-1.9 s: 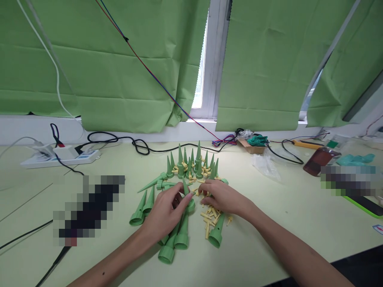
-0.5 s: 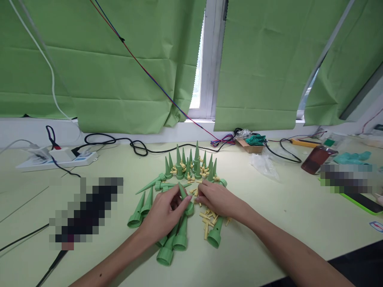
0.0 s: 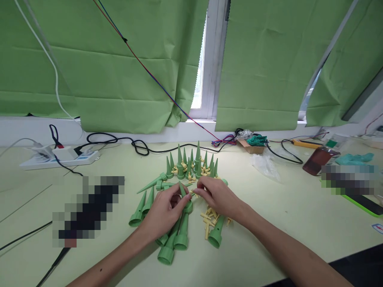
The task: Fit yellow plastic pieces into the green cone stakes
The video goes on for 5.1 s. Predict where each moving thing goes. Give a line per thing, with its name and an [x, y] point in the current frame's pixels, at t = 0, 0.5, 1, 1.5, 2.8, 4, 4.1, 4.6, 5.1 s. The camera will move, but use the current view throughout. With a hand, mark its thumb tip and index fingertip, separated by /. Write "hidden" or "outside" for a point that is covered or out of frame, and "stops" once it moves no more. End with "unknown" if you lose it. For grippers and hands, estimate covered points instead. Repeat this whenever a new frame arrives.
left hand: [192, 194]/[189, 199] [192, 194]/[190, 198] [192, 193]/[190, 198] [192, 191]/[189, 199] [187, 184]/[186, 192] [190, 187]/[188, 194] [190, 188]/[188, 194] [191, 190]/[188, 196] [191, 193]/[189, 197]
right hand: [196, 189]/[201, 194] [196, 189]/[200, 194] [195, 191]/[196, 196] [198, 190]/[191, 192] [197, 190]/[195, 194] [193, 197]/[194, 202] [193, 196]/[194, 202] [193, 196]/[197, 204] [192, 196]/[199, 204]

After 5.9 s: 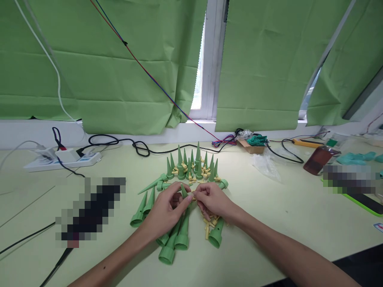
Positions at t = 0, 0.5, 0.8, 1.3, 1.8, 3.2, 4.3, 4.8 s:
green cone stake: [185, 195] [190, 184] [188, 193] [189, 196] [190, 198] [188, 191] [190, 193] [188, 189]
small yellow plastic valve piece: [193, 195] [197, 184] [194, 187] [193, 188] stops
left hand: [193, 195]/[191, 194] [180, 181]/[184, 180] [187, 186]/[187, 183] [187, 189]/[187, 183] [188, 193]/[187, 183] [189, 198]/[189, 185] [188, 193]/[179, 209] [190, 197]/[187, 203]
right hand: [192, 194]/[199, 203] [198, 180]/[202, 191] [196, 185]/[198, 194] [197, 186]/[198, 195] [197, 186]/[198, 194] [195, 186]/[202, 196] [199, 185]/[199, 193] [199, 186]/[200, 195]

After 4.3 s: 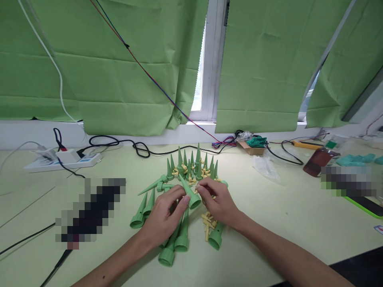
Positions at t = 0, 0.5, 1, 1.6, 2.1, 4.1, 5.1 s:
left hand: [188, 194]/[179, 210] [190, 198]/[187, 204] [191, 203]/[192, 202] [188, 198]/[193, 187] [188, 192]/[188, 183] unknown

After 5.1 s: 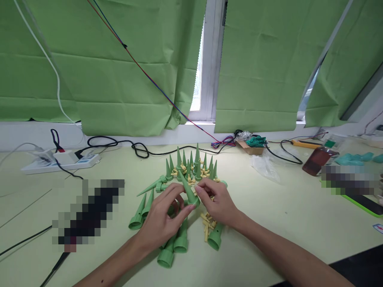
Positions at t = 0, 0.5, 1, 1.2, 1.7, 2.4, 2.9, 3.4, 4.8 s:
green cone stake: [189, 191] [189, 199] [192, 206] [192, 207] [191, 195] [190, 205] [189, 204] [193, 196] [191, 195]
left hand: [192, 205]/[190, 198] [187, 203]/[195, 196] [182, 204]/[200, 199] [181, 204]/[199, 199] [183, 196]/[184, 184] [191, 206]/[188, 186] [187, 210]/[196, 195] [185, 203]/[186, 185] [189, 208]/[189, 187]
right hand: [197, 188]/[200, 197] [196, 189]/[200, 200] [195, 188]/[205, 201] [194, 187]/[204, 201] [198, 183]/[204, 197] [192, 193]/[198, 202] [194, 194]/[208, 205] [199, 186]/[205, 199] [196, 185]/[207, 204]

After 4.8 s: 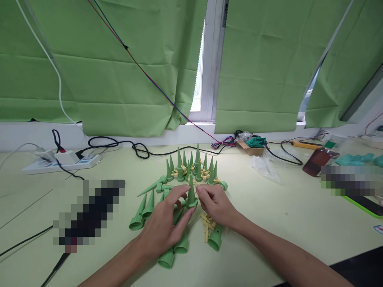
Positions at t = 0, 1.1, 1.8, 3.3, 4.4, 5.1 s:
green cone stake: [191, 195] [191, 202] [191, 201] [190, 197] [194, 205] [192, 200]

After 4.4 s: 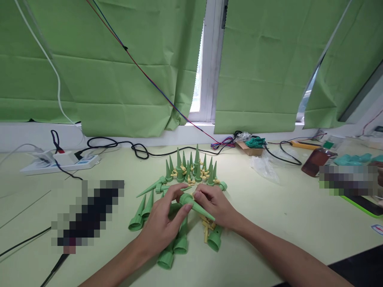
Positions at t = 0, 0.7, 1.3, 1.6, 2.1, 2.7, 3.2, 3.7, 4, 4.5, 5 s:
green cone stake: [194, 205] [191, 201] [191, 204] [191, 200] [189, 198] [187, 195] [188, 198] [191, 206] [188, 196] stops
left hand: [188, 203]/[188, 186] [188, 204]/[187, 187] [183, 209]/[190, 195] [184, 204]/[185, 186] [182, 193]/[178, 212] [191, 203]/[188, 211] [190, 206]/[189, 209] [190, 209]/[200, 201] [191, 201]/[192, 203] [192, 198]/[191, 205] [191, 198]/[186, 208]

